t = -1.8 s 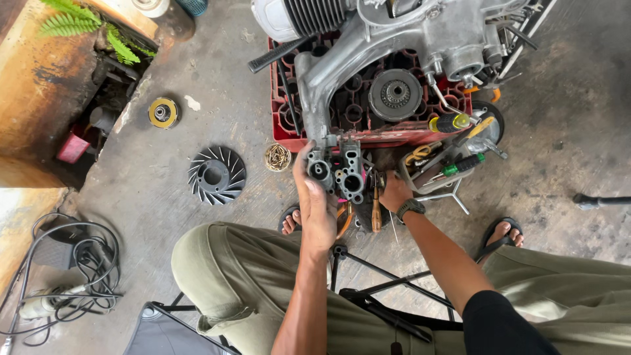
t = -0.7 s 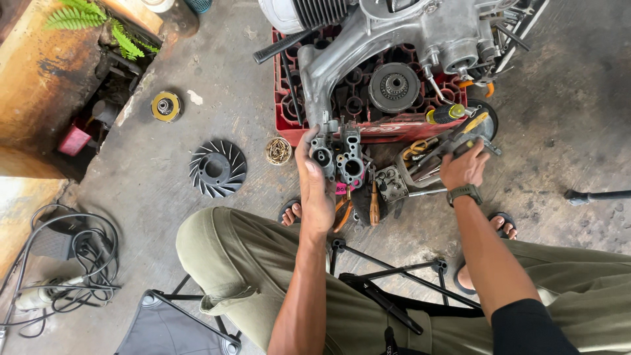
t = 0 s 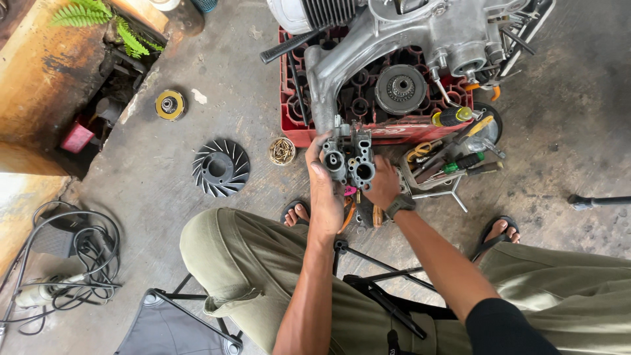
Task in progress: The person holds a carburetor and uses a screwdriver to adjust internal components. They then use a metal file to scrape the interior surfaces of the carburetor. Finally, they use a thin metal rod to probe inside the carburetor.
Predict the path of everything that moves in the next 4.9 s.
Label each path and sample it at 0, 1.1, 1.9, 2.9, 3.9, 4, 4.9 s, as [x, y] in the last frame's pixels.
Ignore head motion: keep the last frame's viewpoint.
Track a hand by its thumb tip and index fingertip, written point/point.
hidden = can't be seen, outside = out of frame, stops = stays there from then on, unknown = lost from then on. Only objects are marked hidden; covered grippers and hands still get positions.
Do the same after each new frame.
grey metal carburetor: [348, 161] [373, 174] [382, 184] [383, 184] [368, 180] [362, 178] [331, 162]
left hand: [312, 163]/[330, 135] [348, 204]/[354, 142] [363, 203]/[369, 142] [369, 210]/[373, 146] [350, 204]/[351, 135] [341, 200]/[342, 134] [286, 175]/[303, 135]
right hand: [369, 186]/[371, 173] [404, 156]/[410, 151] [397, 215]/[402, 215] [387, 222]/[383, 215] [369, 212]/[374, 208] [364, 206]/[379, 206] [360, 180]/[368, 175]

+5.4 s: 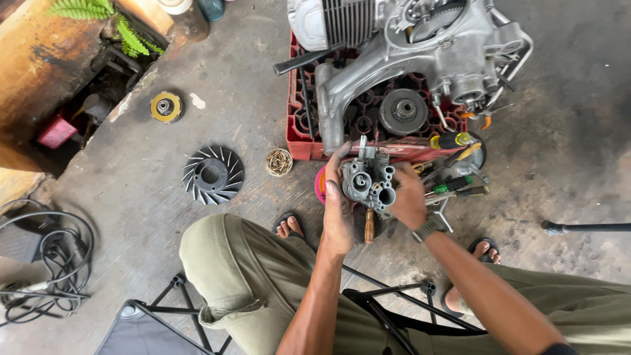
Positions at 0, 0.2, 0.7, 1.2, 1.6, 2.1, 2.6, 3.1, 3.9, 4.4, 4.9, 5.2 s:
grey metal carburetor: [370, 182] [389, 192] [418, 206] [416, 206] [417, 207] [419, 207] [418, 208] [419, 209] [419, 207] [414, 200] [365, 174] [372, 175]
left hand: [326, 187]/[345, 150] [346, 197]/[365, 156] [410, 227]/[409, 177] [422, 228]/[414, 188] [423, 227]/[415, 191] [421, 229]/[418, 191] [414, 232]/[417, 190] [417, 235]/[418, 191] [415, 232]/[416, 188] [400, 217]/[406, 178] [332, 180]/[343, 156] [339, 179]/[351, 156]
right hand: [376, 192]/[383, 177] [429, 180]/[429, 178] [451, 208]/[458, 206] [447, 207]/[451, 206] [438, 210]/[444, 211] [438, 206]/[437, 206] [435, 206]/[431, 200] [432, 204]/[435, 201] [428, 202]/[427, 199] [433, 186]/[432, 173] [477, 160]/[467, 169] [485, 158]/[478, 168]

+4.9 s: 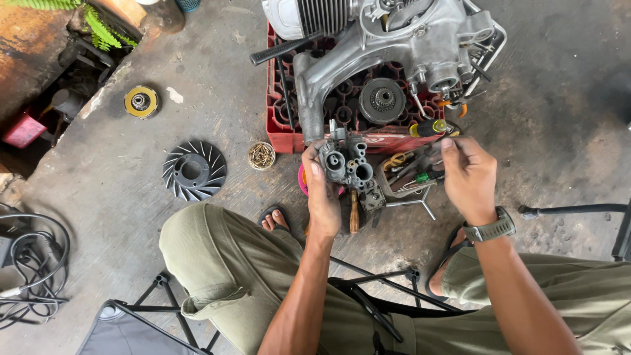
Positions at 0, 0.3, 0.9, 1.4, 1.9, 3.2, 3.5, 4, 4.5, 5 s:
grey metal carburetor: [345, 164] [352, 164] [355, 160] [324, 153] [293, 151] [382, 178] [392, 186] [394, 190] [396, 192] [398, 193]
yellow and black screwdriver: [427, 128] [427, 128] [427, 128] [427, 128] [427, 128] [491, 131] [581, 184] [565, 229] [555, 241] [540, 253]
left hand: [312, 170]/[323, 147] [319, 169]/[330, 146] [325, 165]/[335, 145] [290, 165]/[308, 144] [249, 171]/[270, 144] [369, 189]/[369, 161] [395, 195]/[382, 168] [401, 202]/[389, 174] [403, 205]/[392, 178] [406, 207]/[397, 179]
right hand: [454, 146]/[444, 156] [463, 146]/[457, 156] [440, 176]/[446, 174] [431, 174]/[436, 174] [350, 239]/[345, 224] [495, 131]/[520, 121] [595, 208]/outside [569, 263]/outside [564, 277]/outside [564, 274]/[603, 229]

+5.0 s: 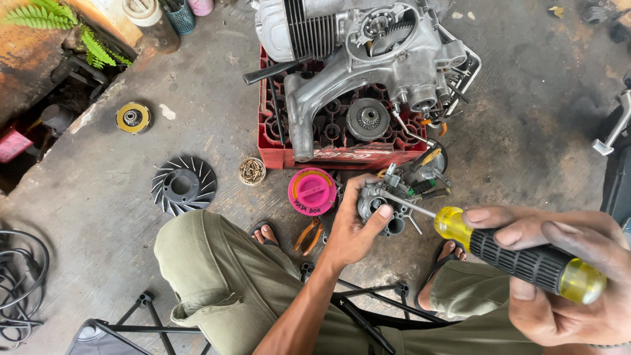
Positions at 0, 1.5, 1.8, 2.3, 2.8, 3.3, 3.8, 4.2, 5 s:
grey metal carburetor: [382, 202] [389, 203] [390, 209] [394, 209] [392, 208] [391, 204] [387, 203] [396, 210] [407, 216]
yellow and black screwdriver: [503, 248] [456, 163] [437, 165] [465, 147] [466, 217] [451, 242] [443, 231] [449, 199] [433, 180]
left hand: [389, 215]/[380, 190] [379, 211]/[379, 185] [382, 210]/[386, 187] [386, 210]/[392, 184] [385, 208]/[389, 182] [389, 210]/[392, 185] [388, 211]/[388, 185] [387, 206]/[389, 181] [398, 211]/[402, 186]
right hand: [525, 267]/[551, 225] [404, 185]/[394, 183] [400, 184]/[401, 181] [414, 183]/[407, 169] [406, 201]/[417, 197] [442, 211]/[427, 207] [421, 214]/[424, 210] [431, 199]/[424, 201] [434, 195]/[427, 196]

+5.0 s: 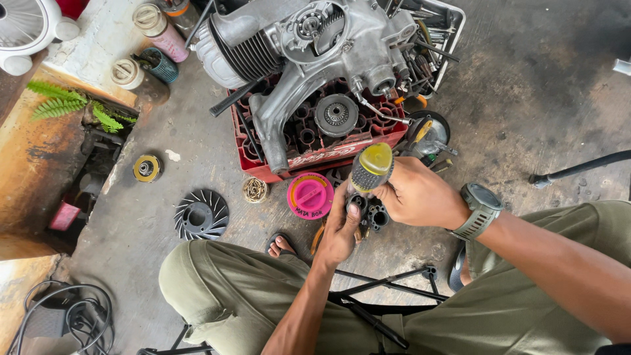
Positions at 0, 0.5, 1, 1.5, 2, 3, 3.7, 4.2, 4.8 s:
yellow and black screwdriver: [371, 171] [375, 178] [378, 169] [375, 173] [381, 170] [362, 174] [383, 178] [387, 172] [383, 166]
right hand: [375, 185]/[369, 188] [365, 190]/[361, 183] [363, 191]/[366, 189] [365, 192]/[368, 188] [373, 198]/[358, 162] [362, 188]/[367, 189] [358, 194]/[363, 190] [363, 195]/[363, 190] [363, 191]/[356, 173]

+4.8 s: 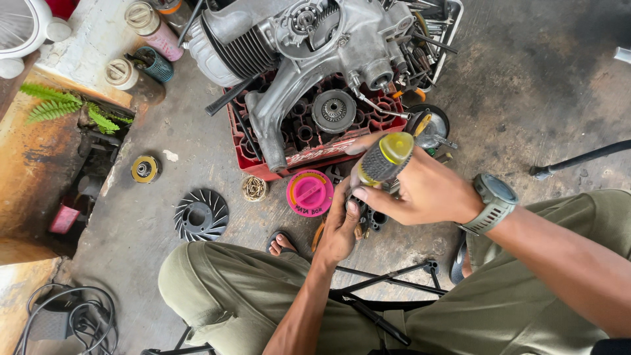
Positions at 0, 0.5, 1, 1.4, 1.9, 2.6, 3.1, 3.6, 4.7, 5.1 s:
grey metal carburetor: [369, 210] [368, 209] [353, 196] [343, 194] [327, 192] [328, 192] [337, 193] [336, 195] [347, 203] [347, 203]
yellow and black screwdriver: [381, 163] [383, 169] [452, 135] [430, 177] [419, 176] [406, 179] [402, 170] [399, 163] [387, 144] [386, 149]
left hand: [351, 204]/[358, 178] [351, 207]/[358, 182] [346, 213]/[334, 170] [317, 195]/[312, 164] [300, 184]/[322, 172] [301, 183]/[327, 176] [311, 183]/[339, 176] [310, 183]/[344, 183] [319, 187]/[357, 188] [319, 187]/[359, 187]
right hand: [360, 189]/[353, 171] [366, 199]/[361, 173] [407, 164]/[408, 142] [395, 200]/[406, 165] [394, 203]/[412, 163] [389, 206]/[397, 166] [384, 200]/[380, 158] [380, 193]/[378, 152] [355, 199]/[346, 201] [354, 195]/[347, 201]

